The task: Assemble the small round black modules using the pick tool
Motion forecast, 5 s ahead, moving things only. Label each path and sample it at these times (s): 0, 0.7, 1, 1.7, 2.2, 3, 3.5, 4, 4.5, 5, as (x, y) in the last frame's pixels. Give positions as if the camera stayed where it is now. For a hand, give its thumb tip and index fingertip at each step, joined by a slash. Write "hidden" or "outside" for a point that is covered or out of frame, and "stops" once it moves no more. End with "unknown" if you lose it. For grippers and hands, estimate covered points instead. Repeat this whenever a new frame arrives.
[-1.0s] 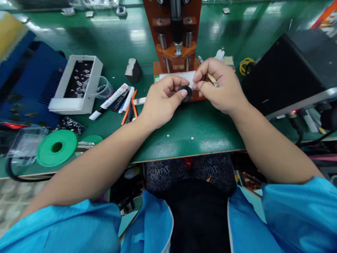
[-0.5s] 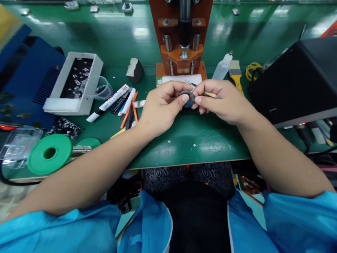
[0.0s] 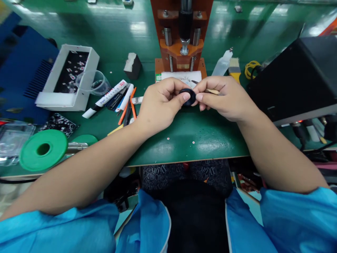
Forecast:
pick tool with tan handle: (210, 90) (210, 91) (209, 93) (210, 92) (210, 92) (211, 90) (210, 92) (210, 91) (209, 93) (216, 86)
left hand: (196, 94)/(190, 97) (198, 96)/(190, 102) (200, 96)/(190, 101) (204, 97)/(191, 102) (206, 97)/(191, 101) (195, 98)/(189, 102) (188, 100)/(189, 102) (188, 100)/(189, 102) (186, 102)/(190, 103) (189, 101)/(188, 103)
right hand: (191, 99)/(192, 100) (197, 103)/(194, 103) (191, 104)/(194, 103) (192, 103)/(194, 103) (195, 103)/(194, 103) (194, 99)/(196, 100) (193, 100)/(197, 101) (196, 102)/(195, 102) (195, 102)/(198, 103) (194, 93)/(202, 95)

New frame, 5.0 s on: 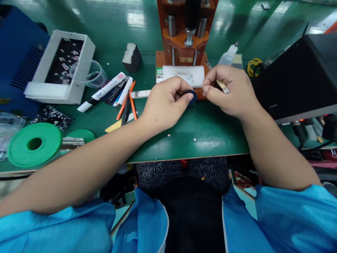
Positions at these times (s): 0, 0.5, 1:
left hand: (190, 97)/(190, 99) (200, 88)/(187, 90) (199, 86)/(185, 89)

